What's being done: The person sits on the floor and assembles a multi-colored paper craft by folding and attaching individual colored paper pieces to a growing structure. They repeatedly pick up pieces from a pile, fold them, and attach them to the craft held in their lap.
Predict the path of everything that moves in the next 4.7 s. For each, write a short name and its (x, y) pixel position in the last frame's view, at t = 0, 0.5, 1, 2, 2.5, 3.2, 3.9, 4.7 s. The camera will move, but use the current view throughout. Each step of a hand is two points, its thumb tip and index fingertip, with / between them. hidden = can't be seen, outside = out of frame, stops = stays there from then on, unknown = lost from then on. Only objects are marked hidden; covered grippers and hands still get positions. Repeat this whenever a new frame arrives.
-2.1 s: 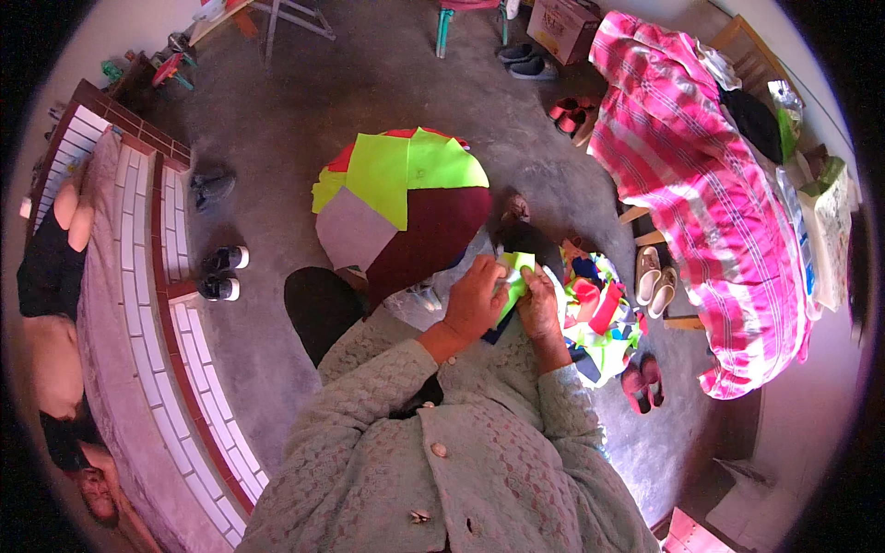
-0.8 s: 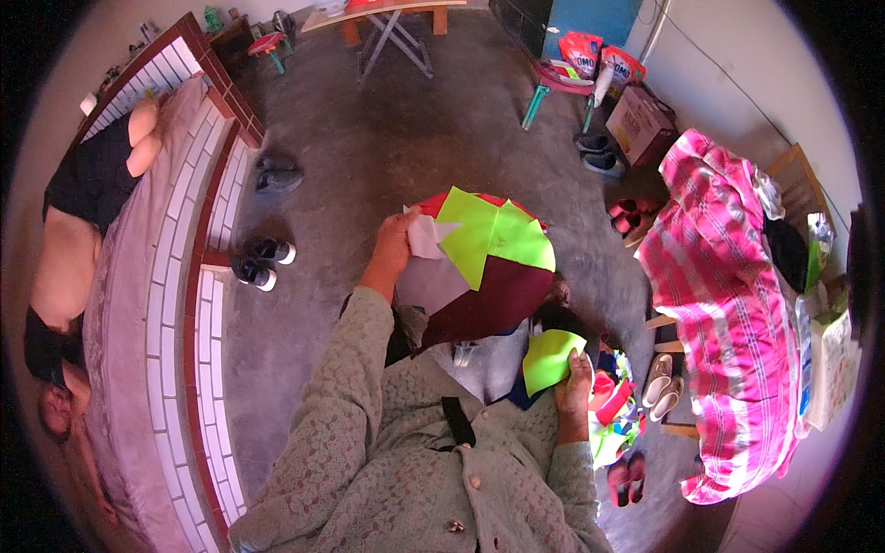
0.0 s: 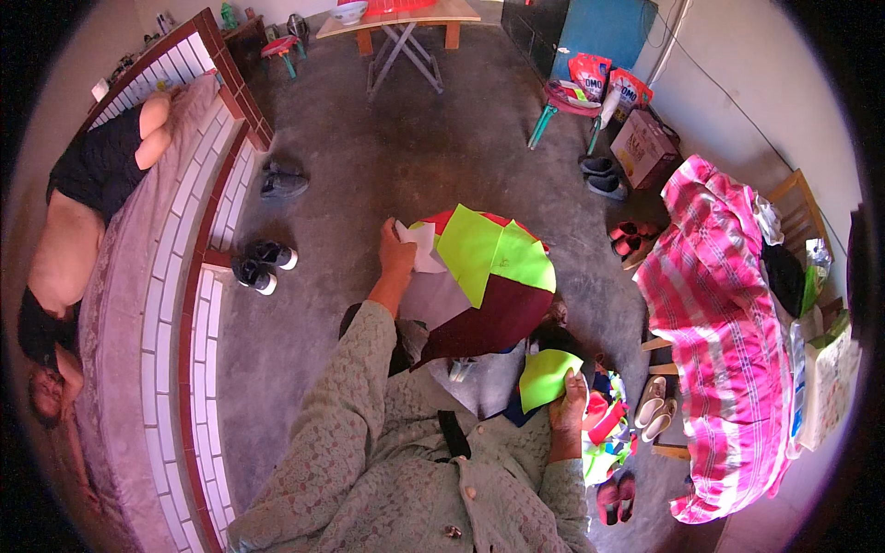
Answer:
pale white fabric piece: (420, 246) (417, 247) (420, 247) (442, 165) (430, 232) (431, 236) (431, 234) (427, 245)
left hand: (410, 245)/(396, 222) (408, 259)/(415, 242) (409, 262)/(410, 252) (430, 170)/(426, 164) (424, 252)/(422, 244) (434, 264)/(428, 241) (428, 260)/(430, 256) (437, 296)/(440, 281)

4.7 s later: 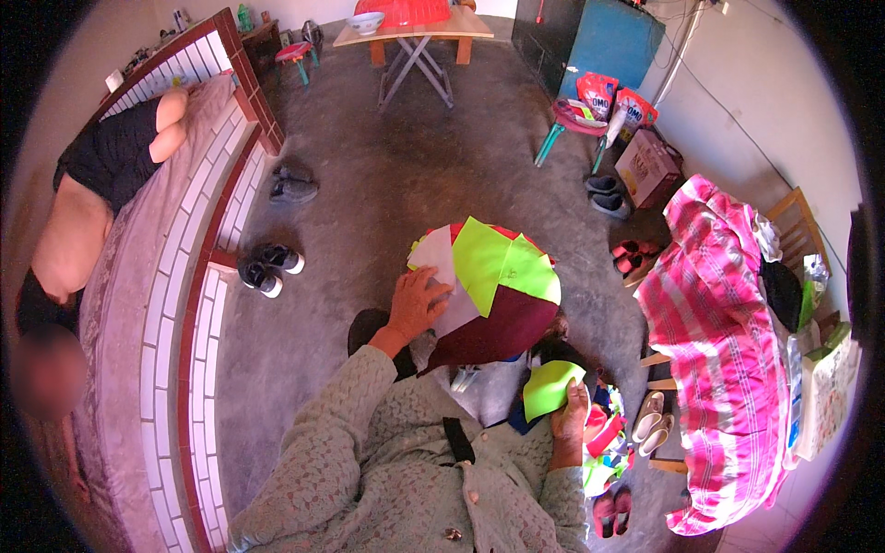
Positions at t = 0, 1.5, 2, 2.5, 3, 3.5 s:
neon green fabric piece: (550, 387) (528, 366) (545, 367) (571, 373) (572, 383) (586, 333)
navy blue fabric piece: (519, 419) (516, 425) (515, 412) (521, 403) (515, 388) (478, 353)
small red fabric rectangle: hidden hidden (526, 406) (541, 395) (539, 388) (495, 345)
left hand: (444, 305)/(447, 290) (505, 348)/(519, 346) (518, 359)/(529, 343) (529, 397)/(533, 386) (523, 382)/(535, 365) (480, 342)/(489, 329)
right hand: (574, 381)/(567, 371) (560, 369)/(544, 354) (571, 368)/(552, 356) (595, 370)/(579, 357) (594, 378)/(583, 366) (613, 325)/(606, 313)

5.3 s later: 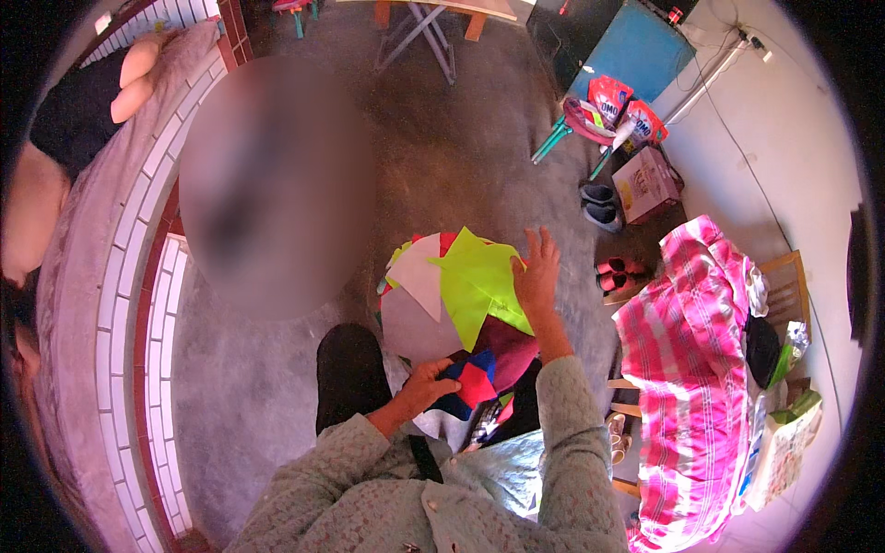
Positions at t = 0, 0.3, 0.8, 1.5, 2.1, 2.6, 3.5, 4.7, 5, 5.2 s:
navy blue fabric piece: (459, 383) (457, 383) (460, 388) (479, 421) (481, 416) (478, 416) (497, 415) (451, 261) stops
small red fabric rectangle: (474, 384) (476, 380) (476, 380) (500, 409) (508, 398) (507, 402) (511, 411) (531, 413) (531, 413) (535, 404)
left hand: (460, 385)/(462, 379) (459, 378)/(463, 373) (460, 380)/(468, 366) (483, 416)/(486, 402) (482, 396)/(494, 380) (478, 395)/(486, 379) (500, 413)/(506, 401) (422, 249)/(421, 226) (412, 244)/(412, 221) (447, 299)/(449, 270)
right hand: (510, 263)/(524, 230) (493, 282)/(499, 255) (513, 398)/(519, 381) (504, 415)/(501, 407) (521, 410)/(531, 404) (522, 415)/(530, 411) (491, 421)/(510, 398) (552, 412)/(541, 407) (550, 413)/(540, 410) (552, 406)/(541, 403)

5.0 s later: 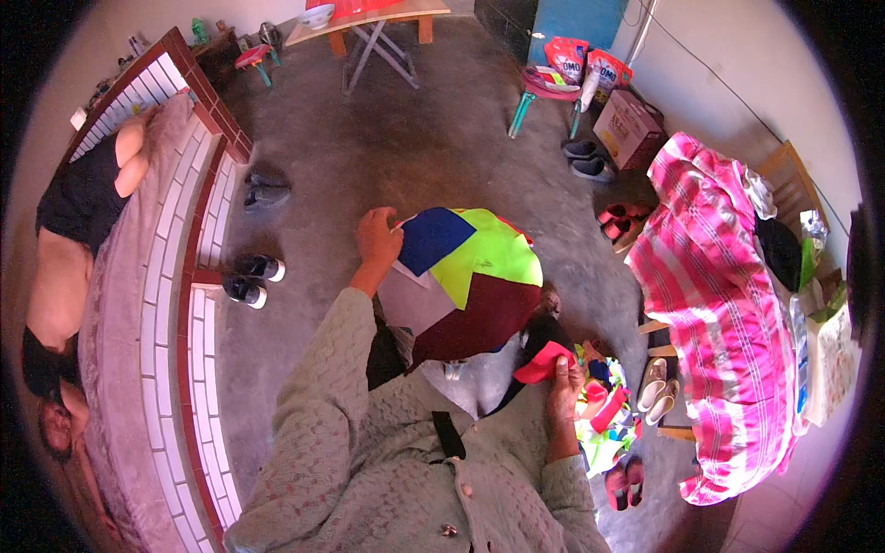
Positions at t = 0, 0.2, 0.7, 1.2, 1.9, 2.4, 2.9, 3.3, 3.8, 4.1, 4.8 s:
small red fabric rectangle: (543, 362) (549, 355) (551, 262) (492, 245) stops
red fabric scrap: hidden hidden hidden hidden hidden (565, 364) (565, 364) (565, 364) (559, 361) (551, 353) (554, 397)
left hand: (399, 232)/(394, 212) (439, 271)/(433, 245) (454, 288)/(445, 260) (454, 292)/(445, 264) (442, 287)/(437, 259) (447, 281)/(441, 253) (494, 311)/(497, 277) (491, 314)/(494, 280) (492, 317)/(494, 280) (491, 319)/(489, 282) (498, 315)/(498, 280)
right hand: (562, 358)/(552, 358) (565, 352)/(554, 352) (567, 257)/(558, 251) (470, 272)/(476, 240) (626, 334)/(625, 325) (548, 455)/(543, 453) (546, 434)/(541, 432) (550, 410)/(560, 401) (545, 375)/(557, 361) (536, 359)/(548, 342) (558, 407)/(560, 405)

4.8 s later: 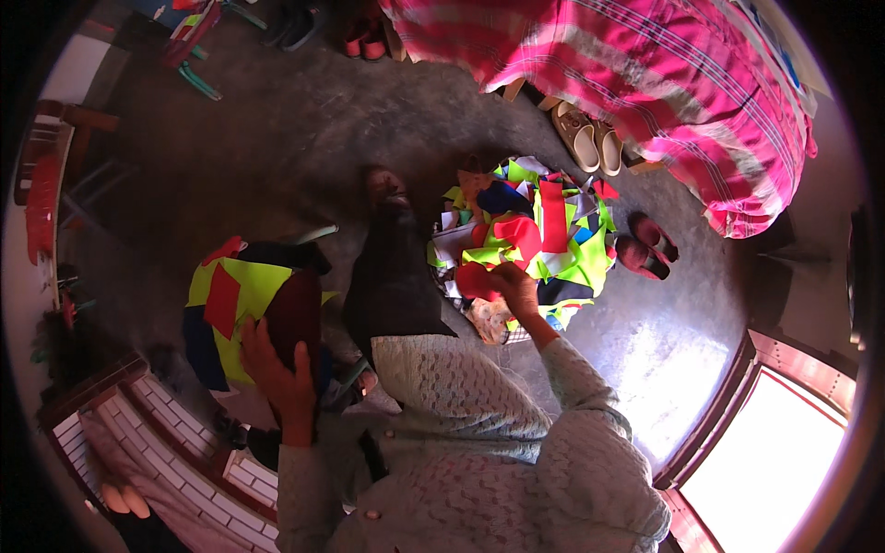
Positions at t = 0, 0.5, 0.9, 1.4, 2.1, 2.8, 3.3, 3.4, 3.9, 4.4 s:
red fabric scrap: (474, 281) (499, 283) stops
large red fabric piece: (517, 235) (517, 235) (521, 234) (520, 247) (377, 437) (339, 445) (296, 375) (274, 366) (257, 318) (258, 306)
right hand: (492, 278)/(494, 273) (505, 256)/(505, 245) (518, 269)/(515, 263) (546, 246)/(543, 240) (385, 394)/(360, 380) (338, 421)/(319, 394) (333, 348)/(337, 334) (303, 345)/(306, 330) (279, 282)/(253, 268) (401, 371)/(376, 332)

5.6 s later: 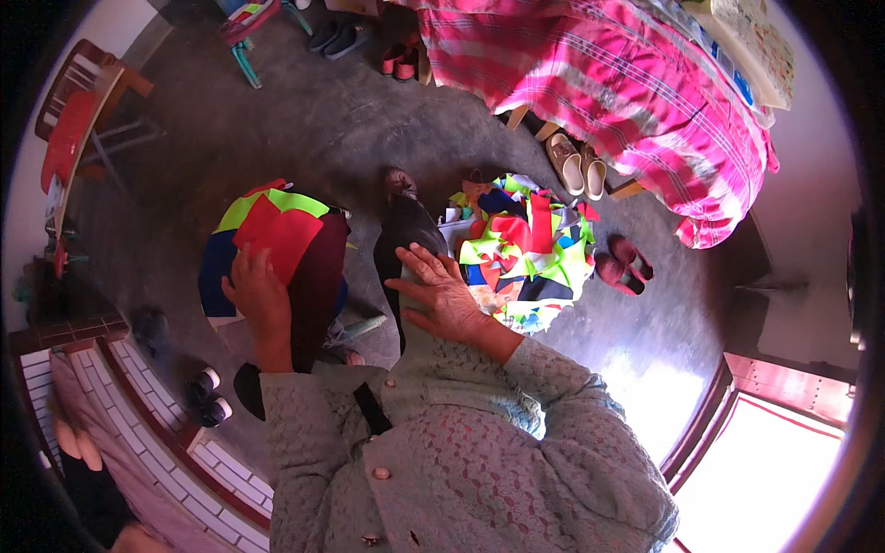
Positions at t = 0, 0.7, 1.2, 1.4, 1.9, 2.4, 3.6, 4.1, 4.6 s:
neon green fabric scrap: (568, 265) (568, 265) (568, 265) (568, 265) (571, 261) (571, 261) (574, 206) (402, 281) (382, 342)
left hand: (266, 268)/(260, 250) (270, 275)/(254, 261) (327, 255)/(286, 225) (324, 256)/(284, 225) (317, 257)/(280, 226) (317, 262)/(278, 232) (328, 257)/(285, 227) (361, 285)/(326, 242) (402, 336)/(387, 314)
right hand: (410, 315)/(394, 284) (412, 312)/(396, 281) (419, 306)/(405, 273) (451, 279)/(450, 256) (554, 286)/(558, 281) (556, 268)/(551, 270) (596, 216)/(585, 204) (440, 255)/(423, 249) (409, 314)/(404, 318)

